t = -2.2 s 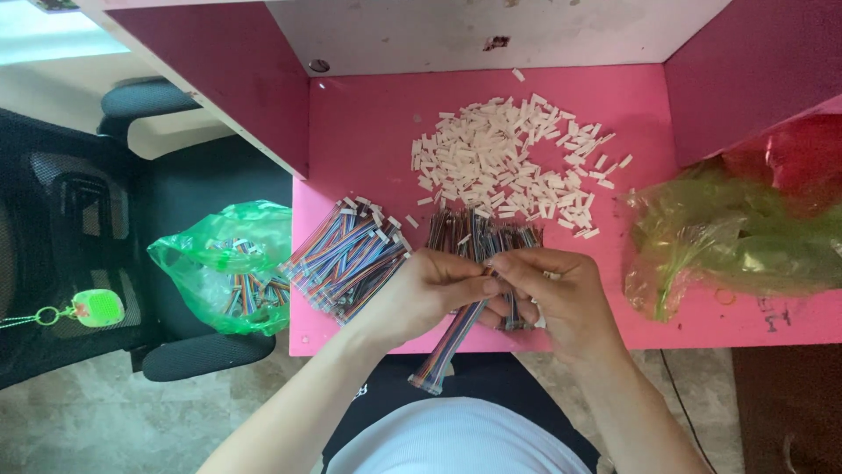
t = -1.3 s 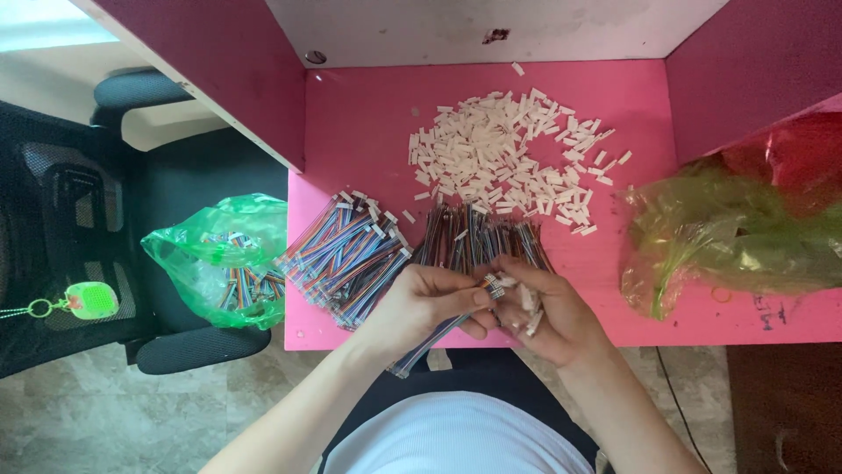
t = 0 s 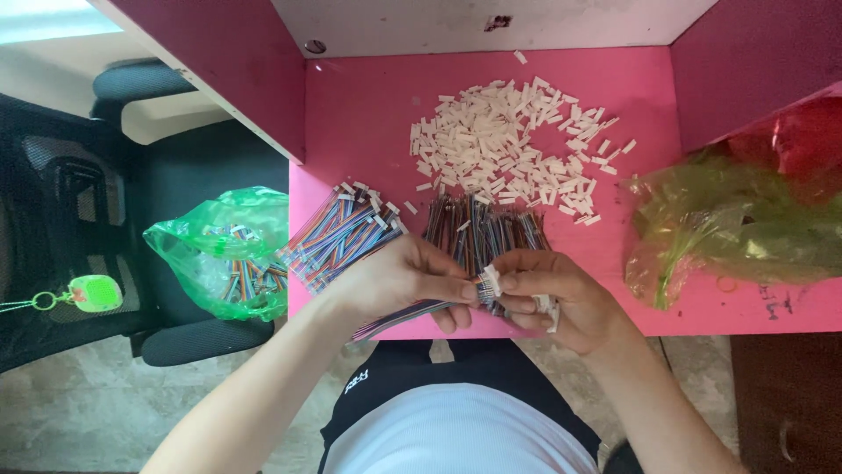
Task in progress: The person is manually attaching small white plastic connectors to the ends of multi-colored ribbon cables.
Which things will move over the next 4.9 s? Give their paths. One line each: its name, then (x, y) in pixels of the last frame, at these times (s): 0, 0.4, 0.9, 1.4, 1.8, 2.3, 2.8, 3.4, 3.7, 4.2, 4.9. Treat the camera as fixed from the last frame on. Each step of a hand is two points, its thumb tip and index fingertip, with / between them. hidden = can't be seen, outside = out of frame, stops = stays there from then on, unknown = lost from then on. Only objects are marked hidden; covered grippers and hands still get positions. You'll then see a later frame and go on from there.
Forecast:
multi-colored ribbon cable: (414, 311) (414, 308) (413, 304) (409, 306) (412, 293) (423, 286) (361, 273) (374, 274) stops
multi-colored ribbon cable: hidden hidden hidden hidden hidden hidden hidden hidden (527, 256) (512, 239) (459, 311)
small white plastic connector: (492, 279) (498, 279) (495, 276) (481, 275) (483, 276) (488, 269) (405, 237) stops
handful of white plastic connectors: (549, 309) (551, 306) (553, 306) (528, 282) (527, 282) (532, 308) (602, 275) (553, 318) (536, 305) (529, 333) (554, 293)
left hand: (471, 291)/(473, 305) (473, 292)/(474, 304) (475, 288)/(470, 301) (476, 288)/(465, 300) (467, 285)/(462, 299) (472, 286)/(458, 289) (415, 235)/(408, 214) (517, 313)/(508, 307) (517, 287)/(518, 257) (506, 289)/(516, 292) (505, 273)/(513, 278)
right hand: (512, 283)/(494, 272) (517, 281)/(495, 272) (512, 276)/(496, 268) (485, 282)/(481, 276) (484, 287)/(482, 276) (495, 272)/(490, 266) (599, 232)/(583, 233) (533, 293)/(528, 303) (522, 264)/(512, 284) (501, 307)/(489, 315) (533, 240)/(517, 269)

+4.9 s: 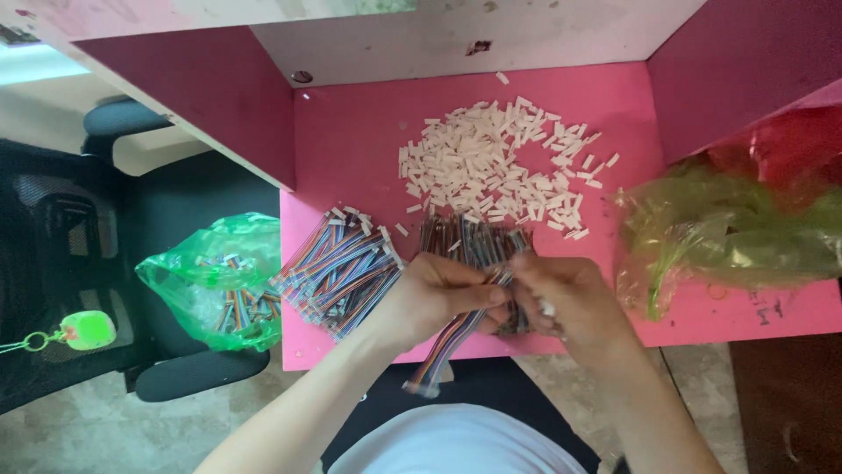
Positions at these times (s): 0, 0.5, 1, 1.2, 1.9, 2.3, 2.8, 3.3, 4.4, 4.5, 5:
multi-colored ribbon cable: (454, 332) (445, 339) (444, 346) (446, 341) (436, 342) (439, 351) (422, 344) stops
small white plastic connector: hidden hidden hidden hidden (512, 282) (503, 312) (503, 312) (500, 312) (499, 319) stops
handful of white plastic connectors: (546, 309) (535, 315) (533, 319) (530, 316) (542, 322) (544, 352) (554, 347) (562, 348) stops
left hand: (497, 292)/(505, 297) (490, 299)/(498, 305) (489, 300)/(498, 306) (484, 295)/(497, 310) (476, 304)/(486, 311) (484, 320)/(496, 326) (480, 328)/(479, 340) (479, 326)/(475, 340) (478, 336)/(475, 346) stops
right hand: (523, 259)/(509, 287) (504, 268)/(498, 290) (500, 274)/(482, 278) (499, 270)/(483, 275) (524, 286)/(495, 283) (509, 312)/(488, 303) (519, 308)/(493, 311) (516, 312)/(498, 303) (514, 324)/(498, 314) stops

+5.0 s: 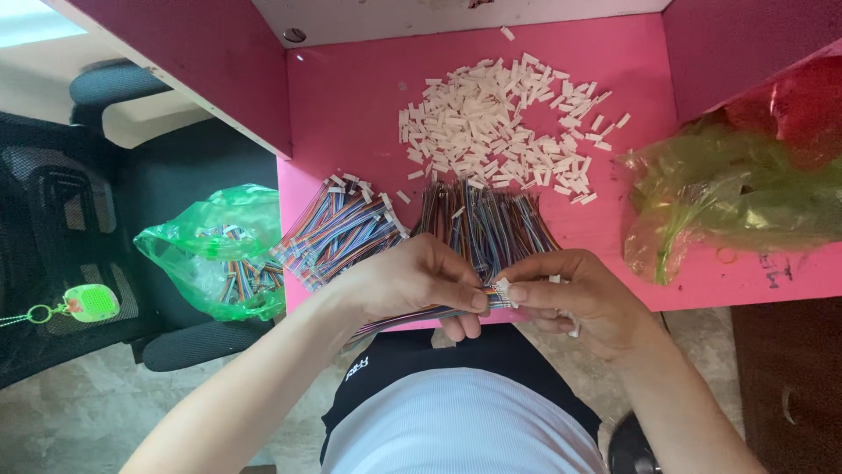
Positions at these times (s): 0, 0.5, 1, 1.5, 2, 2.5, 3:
small white plastic connector: (505, 290) (506, 283) (505, 277) (512, 281) (504, 273) (485, 283) (499, 270)
handful of white plastic connectors: (567, 315) (565, 317) (565, 313) (574, 315) (559, 273) (535, 290) (551, 288)
left hand: (483, 303)/(480, 314) (485, 299)/(478, 314) (486, 295)/(481, 307) (490, 296)/(484, 308) (493, 294)/(483, 306) (479, 295)/(473, 305) (467, 260)/(481, 263)
right hand: (521, 292)/(503, 285) (520, 281)/(503, 274) (518, 274)/(500, 268) (529, 278)/(511, 272) (514, 275)/(505, 266) (490, 294)/(485, 287) (511, 274)/(502, 262)

